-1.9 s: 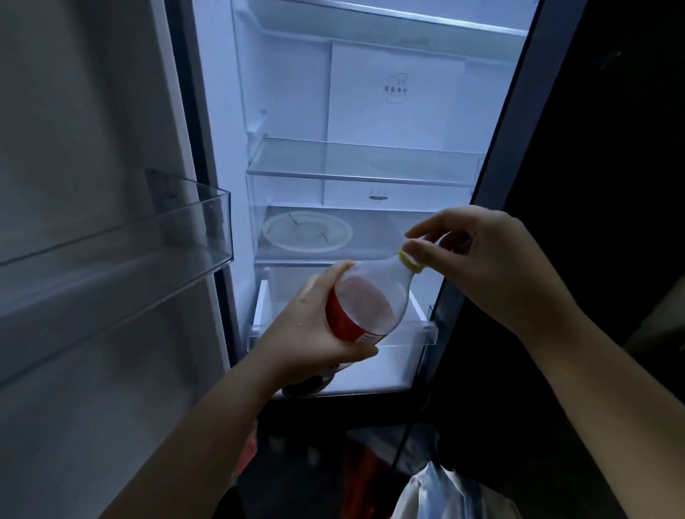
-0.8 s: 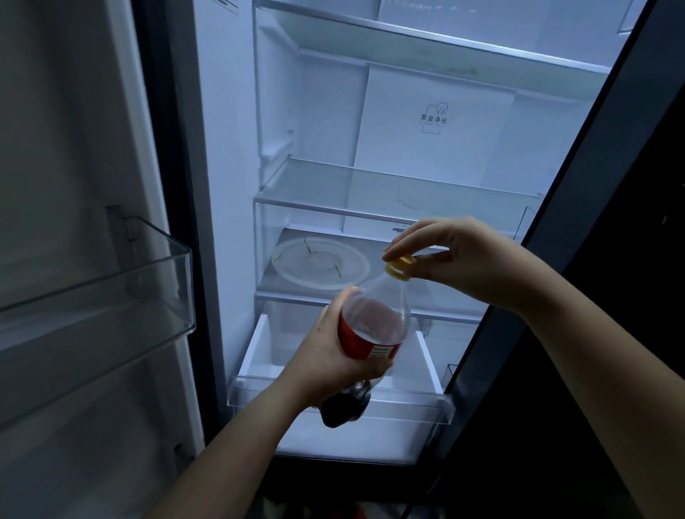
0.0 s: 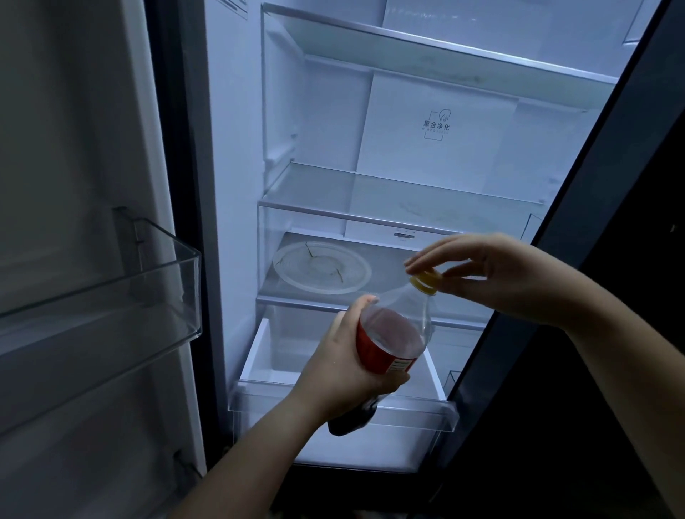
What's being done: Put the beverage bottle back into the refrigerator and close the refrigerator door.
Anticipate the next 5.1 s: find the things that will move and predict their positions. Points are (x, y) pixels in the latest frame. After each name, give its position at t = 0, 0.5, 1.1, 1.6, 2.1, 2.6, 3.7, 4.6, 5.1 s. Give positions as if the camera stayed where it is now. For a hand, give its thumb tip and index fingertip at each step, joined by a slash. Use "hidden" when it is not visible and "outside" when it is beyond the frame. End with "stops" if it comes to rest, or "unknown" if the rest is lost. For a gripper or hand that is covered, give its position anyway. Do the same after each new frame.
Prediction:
cola bottle with red label: (384, 347) (383, 345) (381, 343) (374, 345) (384, 348) (381, 347) (351, 322) (342, 392) (342, 397)
yellow bottle cap: (426, 281) (425, 276) (414, 271) (404, 268) hidden hidden (428, 286) (400, 375) (394, 379)
left hand: (411, 378)/(380, 295) (410, 375)/(380, 293) (408, 371)/(375, 291) (398, 374)/(377, 291) (403, 382)/(386, 294) (396, 380)/(385, 293) (365, 350)/(370, 279) (348, 403)/(359, 361) (342, 406)/(356, 358)
right hand: (427, 285)/(405, 271) (422, 271)/(408, 256) (401, 276)/(422, 270) (390, 271)/(408, 266) (416, 254)/(440, 274) (400, 260)/(427, 272) (411, 394)/(412, 398) stops

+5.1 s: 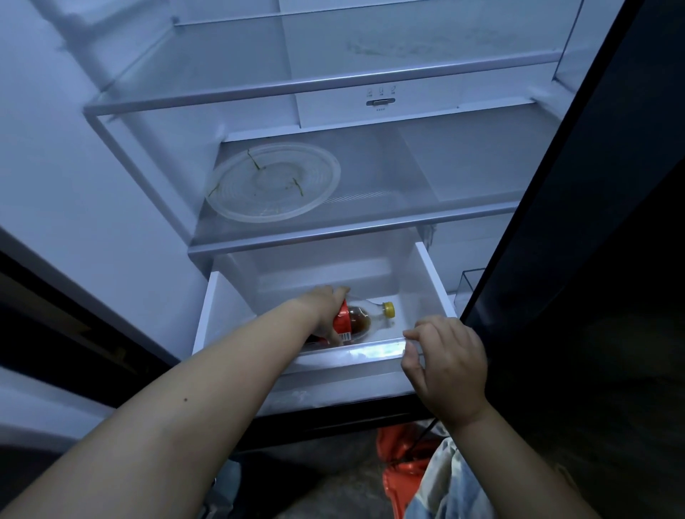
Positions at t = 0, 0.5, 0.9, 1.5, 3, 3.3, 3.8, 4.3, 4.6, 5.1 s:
cola bottle with red label: (345, 321) (329, 272) stops
yellow bottle cap: (389, 310) (369, 317) stops
clear refrigerator drawer: (330, 332) (328, 336) (326, 348) (330, 343) (326, 276) (325, 278) (333, 278) stops
black refrigerator door: (37, 433) (37, 433) (37, 433) (37, 433) (37, 433) (37, 433) (37, 433) outside outside outside
left hand: (339, 342)/(346, 282) (342, 294)/(339, 276) (311, 388)/(298, 343) (314, 393)/(287, 350) (306, 300)/(283, 250) (307, 297)/(285, 251) (230, 461)/(221, 408) outside outside outside
right hand: (411, 334)/(412, 335) (411, 333)/(412, 334) (412, 335)/(412, 338) (390, 374)/(413, 328) (362, 292)/(380, 239) (360, 300)/(377, 242) (264, 395)/(269, 339) outside outside outside

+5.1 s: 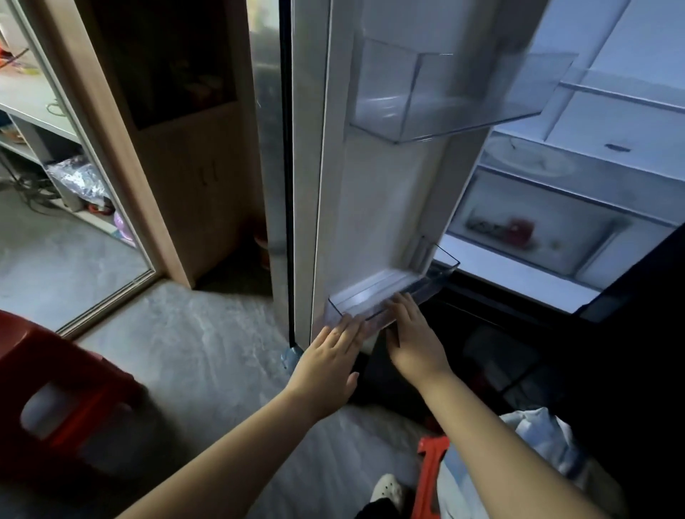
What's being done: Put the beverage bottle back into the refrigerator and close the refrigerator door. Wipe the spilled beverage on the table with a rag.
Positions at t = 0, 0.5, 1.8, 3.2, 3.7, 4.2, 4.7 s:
black refrigerator door: (380, 171) (395, 201) (582, 205) (608, 128) (585, 115) (614, 94) (614, 94)
left hand: (362, 366)/(363, 313) (377, 399)/(405, 359) (509, 357)/(542, 301) (562, 272)/(610, 231) (561, 264)/(606, 221) (475, 198)/(471, 166) (127, 211)/(95, 178)
right hand: (388, 326)/(387, 297) (407, 369)/(417, 333) (555, 376)/(604, 339) (634, 260)/(678, 235) (621, 243)/(672, 214) (525, 197)/(544, 169) (184, 177)/(191, 144)

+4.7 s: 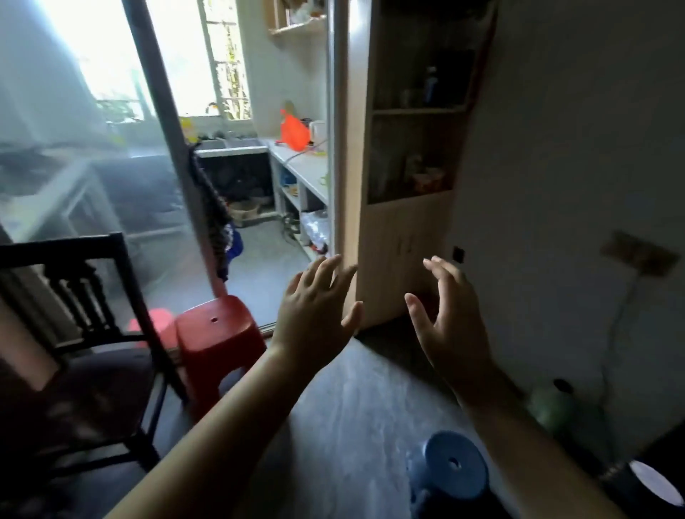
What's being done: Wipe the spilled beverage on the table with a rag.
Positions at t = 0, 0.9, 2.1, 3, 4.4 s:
left hand: (357, 302)/(346, 269) outside outside outside outside
right hand: (410, 291)/(424, 261) (32, 316)/(22, 294) outside outside outside

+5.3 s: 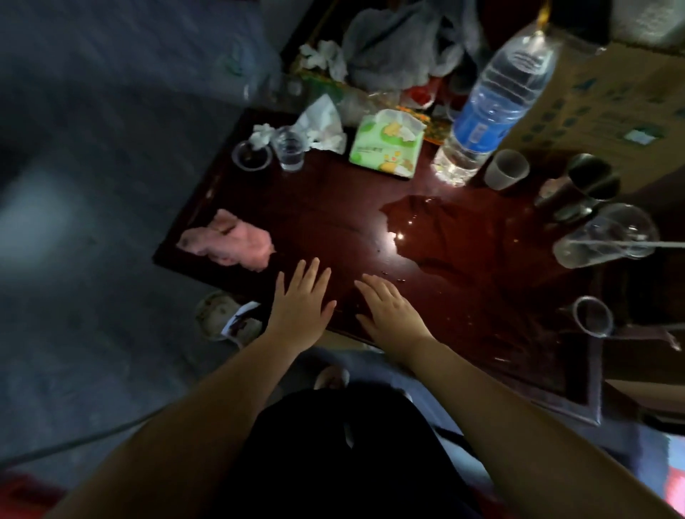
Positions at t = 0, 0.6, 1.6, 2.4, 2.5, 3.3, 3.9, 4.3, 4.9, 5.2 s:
pink rag: (229, 242) (232, 236) (378, 263) (372, 230) (374, 225) (398, 210) (420, 210) (411, 214) (405, 213) (411, 210)
left hand: (333, 297)/(327, 263) (261, 261)/(254, 234) (394, 293)/(397, 277) (392, 248)/(370, 206) (394, 243)/(375, 200) (407, 215)/(407, 191) (424, 215)/(434, 190) (363, 244)/(350, 217) stops
right hand: (358, 311)/(357, 275) (337, 299)/(328, 274) (465, 324)/(484, 310) (466, 313)/(505, 308) (466, 313)/(505, 308) (466, 315)/(501, 310) (466, 314)/(502, 309) (464, 313)/(503, 307) (393, 218)/(402, 198) (402, 205)/(417, 196)

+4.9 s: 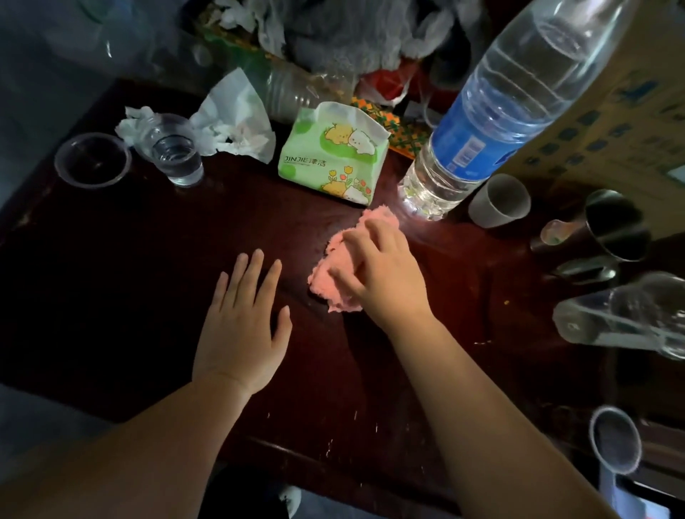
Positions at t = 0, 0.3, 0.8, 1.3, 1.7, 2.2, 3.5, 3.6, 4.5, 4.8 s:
pink rag: (353, 258) (364, 250) (382, 248) (426, 258) (439, 256) (471, 276) (452, 290) (445, 283) (428, 288) (428, 288)
left hand: (284, 303)/(271, 260) (284, 305)/(271, 262) (284, 305)/(272, 263) (285, 306)/(272, 261) (284, 305)/(272, 260) (285, 306)/(272, 261) (281, 304)/(271, 260) (281, 305)/(272, 259) (284, 305)/(275, 260) (295, 312)/(280, 263)
right hand: (335, 267)/(350, 234) (349, 246)/(373, 229) (369, 264)/(372, 235) (414, 256)/(425, 242) (437, 250)/(458, 246) (486, 279)/(486, 267) (450, 278)/(449, 258) (442, 276)/(439, 255) (455, 411)/(500, 403) (466, 415)/(510, 409)

